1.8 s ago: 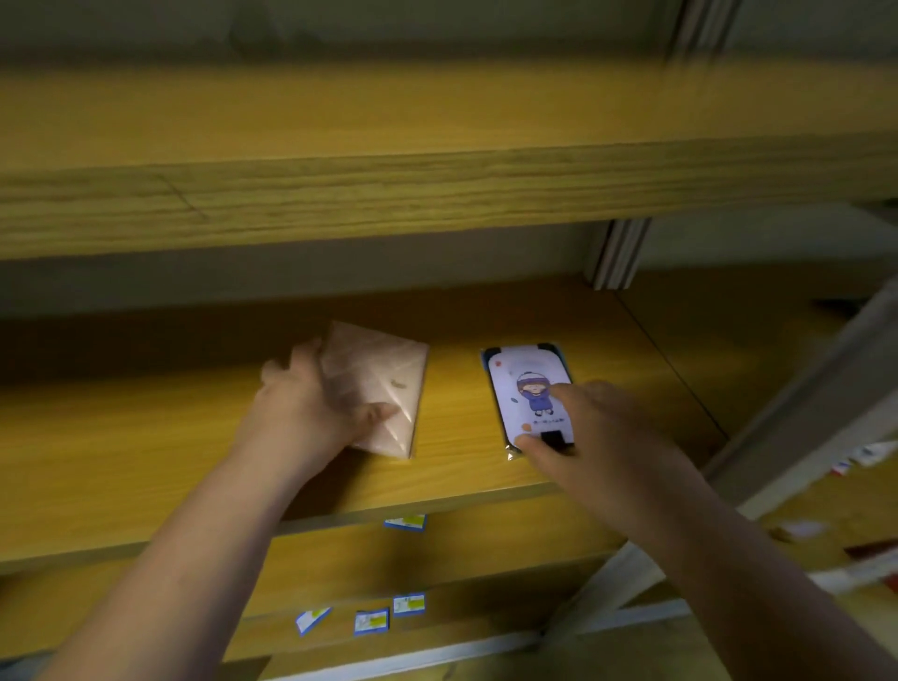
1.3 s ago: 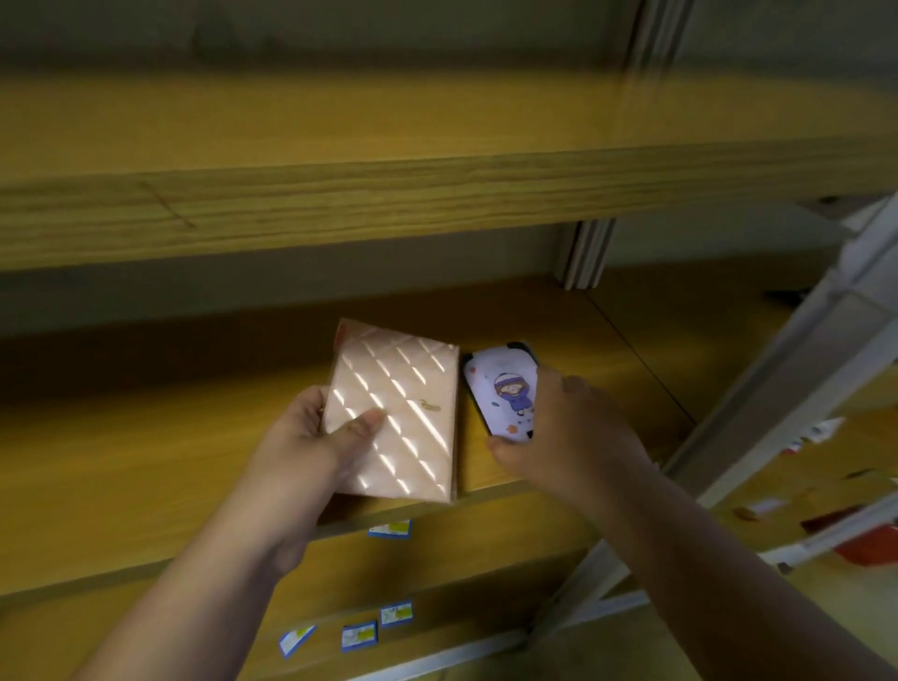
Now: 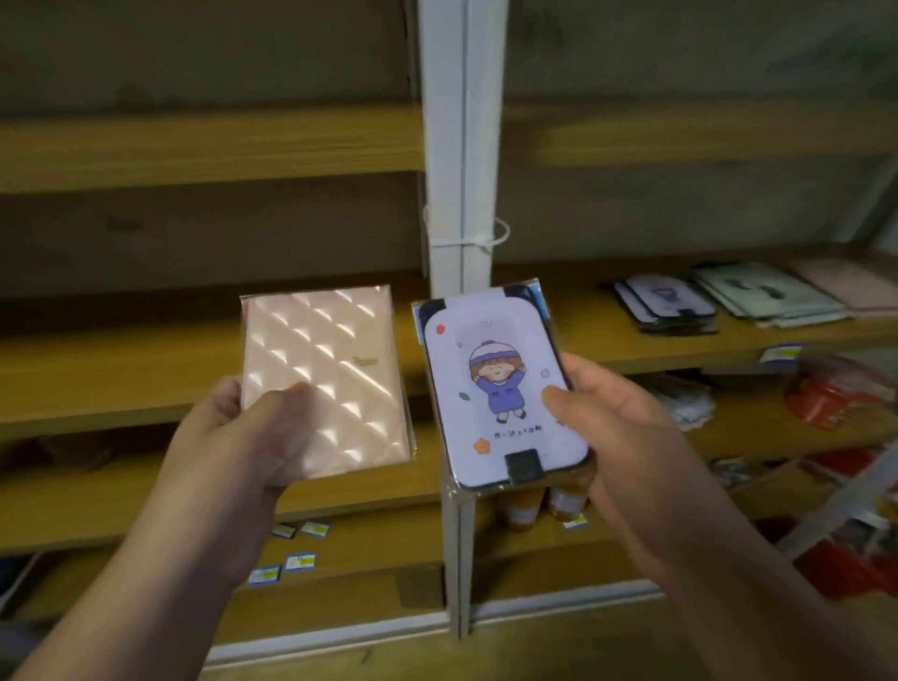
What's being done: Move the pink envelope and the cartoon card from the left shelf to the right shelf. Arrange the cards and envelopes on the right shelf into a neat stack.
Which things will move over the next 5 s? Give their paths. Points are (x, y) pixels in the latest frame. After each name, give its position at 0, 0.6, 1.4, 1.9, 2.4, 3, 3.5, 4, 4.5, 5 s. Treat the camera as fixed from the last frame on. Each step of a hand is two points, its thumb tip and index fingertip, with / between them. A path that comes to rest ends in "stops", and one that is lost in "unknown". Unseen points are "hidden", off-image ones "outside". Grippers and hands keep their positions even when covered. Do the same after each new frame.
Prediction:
pink quilted envelope: (326, 379) (626, 375) (607, 279) (701, 263) (866, 262) (867, 279) stops
purple cartoon card: (497, 386) (798, 381) (687, 291) (705, 284) (705, 284) (705, 284) (705, 284) (705, 284) (683, 282) (688, 285)
left hand: (309, 399)/(304, 375) (628, 377)/(601, 356) (614, 275)/(585, 270) (718, 264)/(686, 267) (884, 253)/(826, 238) (864, 277)/(837, 249) (851, 260)/(809, 243) (684, 277)/(638, 283) (680, 293)/(684, 274) (685, 276)/(658, 279)
right hand: (538, 394)/(522, 358) (842, 401)/(812, 373) (711, 285)/(713, 275) (790, 283)/(772, 260) outside outside outside/(876, 253) (721, 284)/(706, 262) (679, 304)/(680, 269) (697, 299)/(710, 261)

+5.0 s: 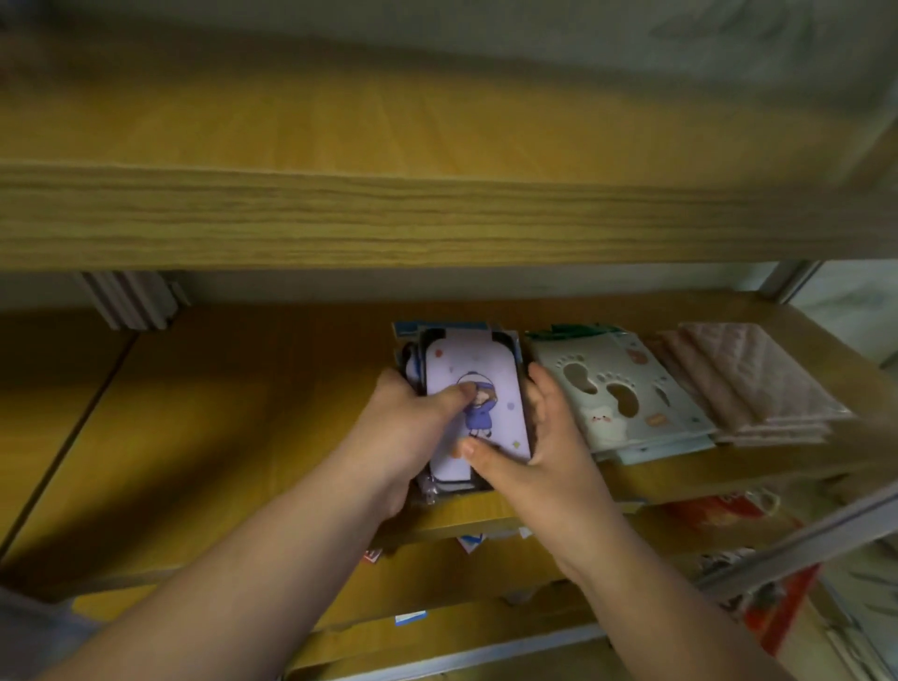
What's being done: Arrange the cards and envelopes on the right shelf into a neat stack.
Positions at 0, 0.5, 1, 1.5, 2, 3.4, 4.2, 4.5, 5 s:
purple cartoon card: (476, 400) (479, 411) (473, 392) (419, 386) stops
stack of purple cartoon cards: (466, 410) (476, 388) (472, 374) (420, 403) (413, 401) stops
stack of green footprint cards: (617, 390) (617, 390) (617, 390) (617, 390) (588, 387) (608, 357) (578, 386) (560, 389) (560, 389)
stack of pink quilted envelopes: (748, 386) (748, 386) (748, 386) (748, 386) (748, 386) (748, 386) (748, 386) (748, 386) (730, 381)
left hand: (476, 382)/(448, 373) (483, 427)/(446, 350) (478, 417)/(451, 349) (426, 370)/(373, 357) (617, 404)/(586, 375) (621, 404)/(596, 356) (630, 401)/(585, 349) (784, 386)/(732, 323) (758, 368)/(724, 363)
right hand: (460, 451)/(523, 355) (469, 419)/(485, 366) (468, 404)/(479, 358) (480, 363)/(482, 362) (648, 404)/(646, 362) (640, 391)/(662, 349) (664, 375)/(659, 358) (814, 357)/(807, 334) (792, 393)/(778, 346)

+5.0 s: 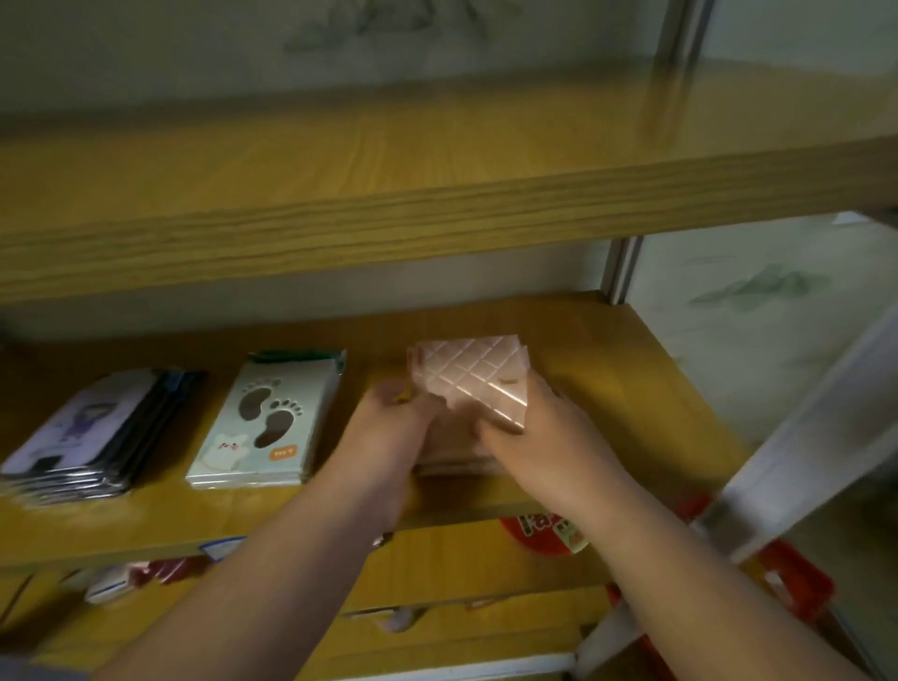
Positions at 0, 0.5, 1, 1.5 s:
pink quilted envelope: (474, 382) (504, 377) (505, 393) (499, 383)
stack of pink quilted envelopes: (469, 402) (500, 371) (500, 378) (500, 391)
left hand: (443, 391)/(431, 384) (483, 398)/(469, 362) (494, 438)/(447, 351) (499, 402)/(456, 399)
right hand: (475, 418)/(508, 361) (523, 363)/(523, 342) (525, 409)/(539, 347) (509, 377)/(517, 395)

